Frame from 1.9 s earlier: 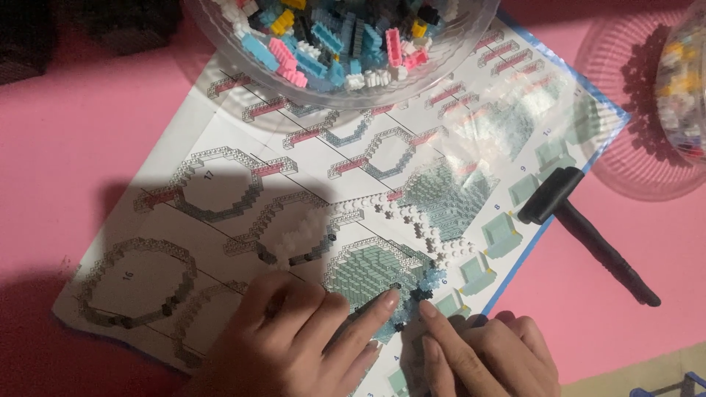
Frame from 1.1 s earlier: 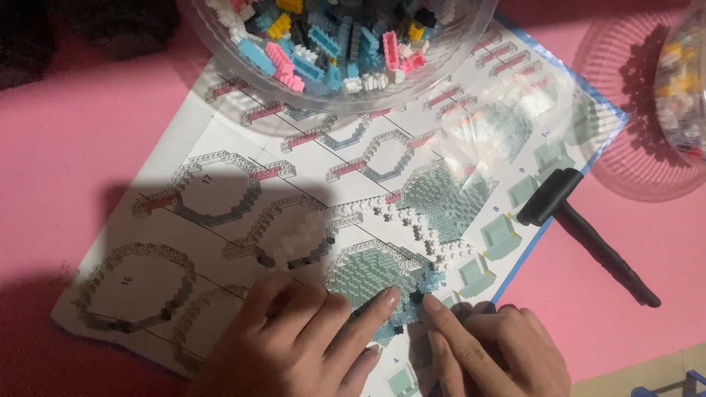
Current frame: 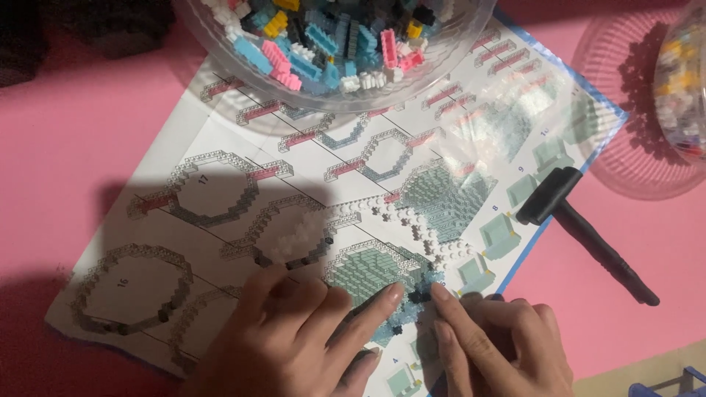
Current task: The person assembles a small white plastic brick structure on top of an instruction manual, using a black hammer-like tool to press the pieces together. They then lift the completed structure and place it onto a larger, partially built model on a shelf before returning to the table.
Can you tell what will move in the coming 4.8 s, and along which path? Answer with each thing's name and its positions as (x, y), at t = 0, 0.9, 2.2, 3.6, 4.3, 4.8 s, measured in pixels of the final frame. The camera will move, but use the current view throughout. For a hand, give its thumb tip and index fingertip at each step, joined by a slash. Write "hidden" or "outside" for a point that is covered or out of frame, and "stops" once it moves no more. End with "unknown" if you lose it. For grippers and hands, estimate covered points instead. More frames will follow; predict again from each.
left hand: (384, 343)/(397, 284) (386, 354)/(402, 279) (388, 356)/(401, 272) (397, 357)/(405, 273) stops
right hand: (447, 312)/(445, 285) (457, 304)/(448, 278) (464, 291)/(456, 266) (486, 281)/(482, 255) stops

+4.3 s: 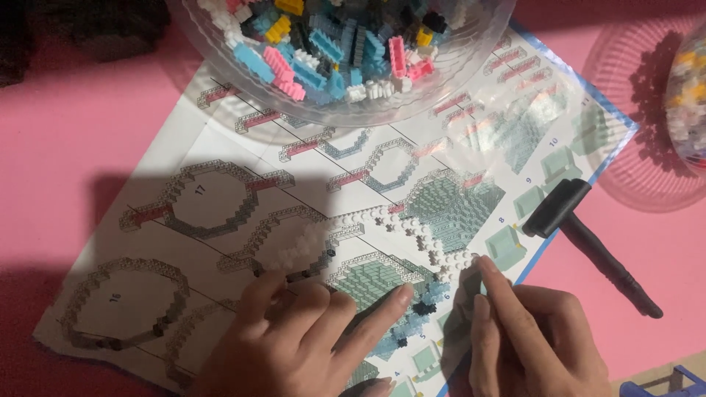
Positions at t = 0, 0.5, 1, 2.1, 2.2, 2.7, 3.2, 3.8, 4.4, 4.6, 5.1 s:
right hand: (490, 288)/(486, 262) (491, 293)/(487, 266) (489, 299)/(487, 265) (476, 276)/(479, 258) (479, 283)/(476, 258) (494, 284)/(485, 259) (492, 283)/(478, 260) (495, 285)/(478, 261) (490, 287)/(473, 262) (491, 285)/(474, 261) (470, 283)/(458, 266)

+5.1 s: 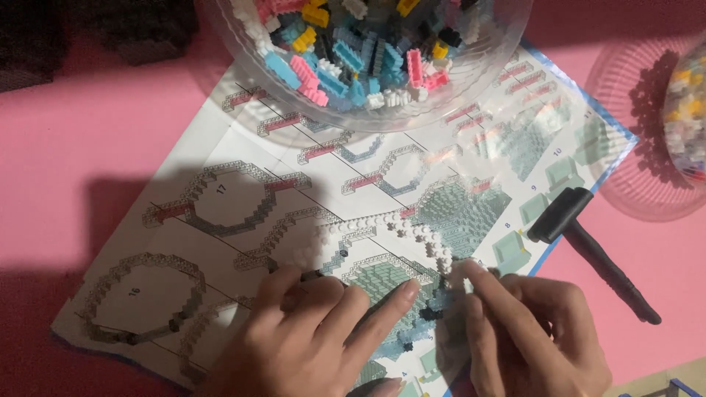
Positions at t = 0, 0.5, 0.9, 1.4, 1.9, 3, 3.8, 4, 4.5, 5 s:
left hand: (409, 366)/(411, 281) (412, 372)/(413, 281) (410, 371)/(412, 281) (411, 372)/(416, 281) (411, 369)/(412, 281) (413, 371)/(414, 281) (422, 372)/(419, 270) (421, 363)/(420, 267) (392, 304)/(415, 266) (410, 348)/(414, 265)
right hand: (478, 285)/(467, 268) (473, 300)/(469, 280) (468, 294)/(462, 272) (497, 285)/(492, 262) (467, 290)/(462, 267) (463, 285)/(458, 250) (461, 283)/(458, 249) (460, 288)/(467, 249) (449, 296)/(452, 236) (457, 295)/(450, 234)

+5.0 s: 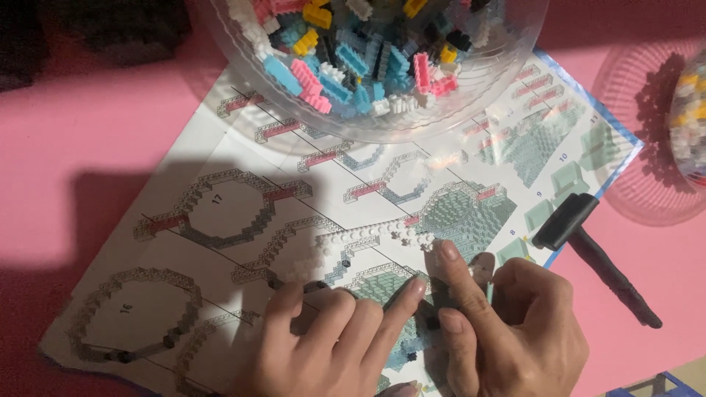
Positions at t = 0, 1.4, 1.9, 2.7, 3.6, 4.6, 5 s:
left hand: (415, 364)/(418, 276) (432, 384)/(415, 277) (427, 362)/(415, 275) (437, 376)/(411, 269) (426, 319)/(381, 301) (427, 375)/(397, 284) (424, 388)/(400, 273)
right hand: (463, 309)/(454, 244) (466, 297)/(456, 248) (452, 298)/(451, 242) (450, 298)/(453, 243) (437, 320)/(434, 246) (450, 301)/(457, 244) (456, 304)/(466, 243)

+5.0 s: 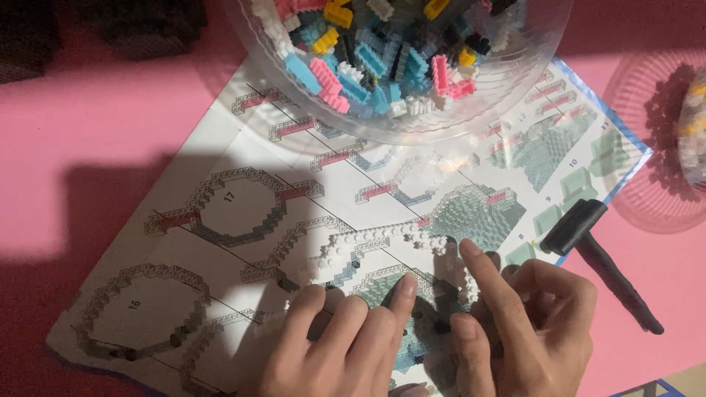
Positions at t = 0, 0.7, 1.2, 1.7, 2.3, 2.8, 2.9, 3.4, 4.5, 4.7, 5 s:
ring of white, blue and black mini bricks: (384, 291) (382, 293) (378, 293) (378, 301) (368, 328) (418, 359) (423, 361) (397, 392) (395, 315) (395, 314) (402, 313)
left hand: (437, 393)/(410, 277) (406, 285)/(399, 290) (391, 333)/(388, 284) (383, 375)/(332, 253) (344, 313)/(321, 273) outside outside (368, 381)/(350, 385) (343, 306)/(323, 275) (339, 304)/(323, 272) (340, 303)/(330, 271)
right hand: (466, 308)/(476, 247) (434, 307)/(441, 242) (444, 301)/(452, 240) (411, 330)/(436, 240) (443, 290)/(456, 277) outside/(528, 396) outside/(521, 392) (497, 364)/(497, 349) (440, 279)/(382, 242) (398, 265)/(380, 233) (370, 252)/(358, 235)

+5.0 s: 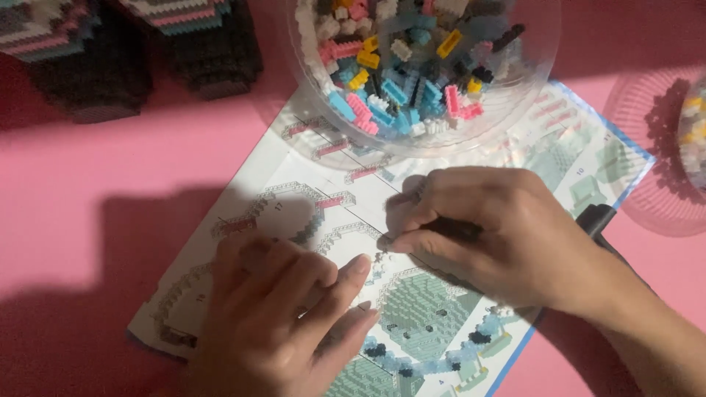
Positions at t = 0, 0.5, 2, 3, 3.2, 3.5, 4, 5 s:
left hand: (370, 300)/(362, 271) (363, 350)/(359, 271) (365, 353)/(352, 271) (368, 342)/(350, 292) (374, 336)/(352, 295) (374, 341)/(349, 297) (375, 344)/(351, 298) (374, 337)/(356, 308)
right hand: (396, 251)/(385, 240) (384, 245)/(403, 227) (384, 249)/(404, 227) (372, 260)/(415, 231) (362, 267)/(410, 232) (358, 267)/(421, 229) (363, 270)/(415, 228) (362, 273)/(415, 230)

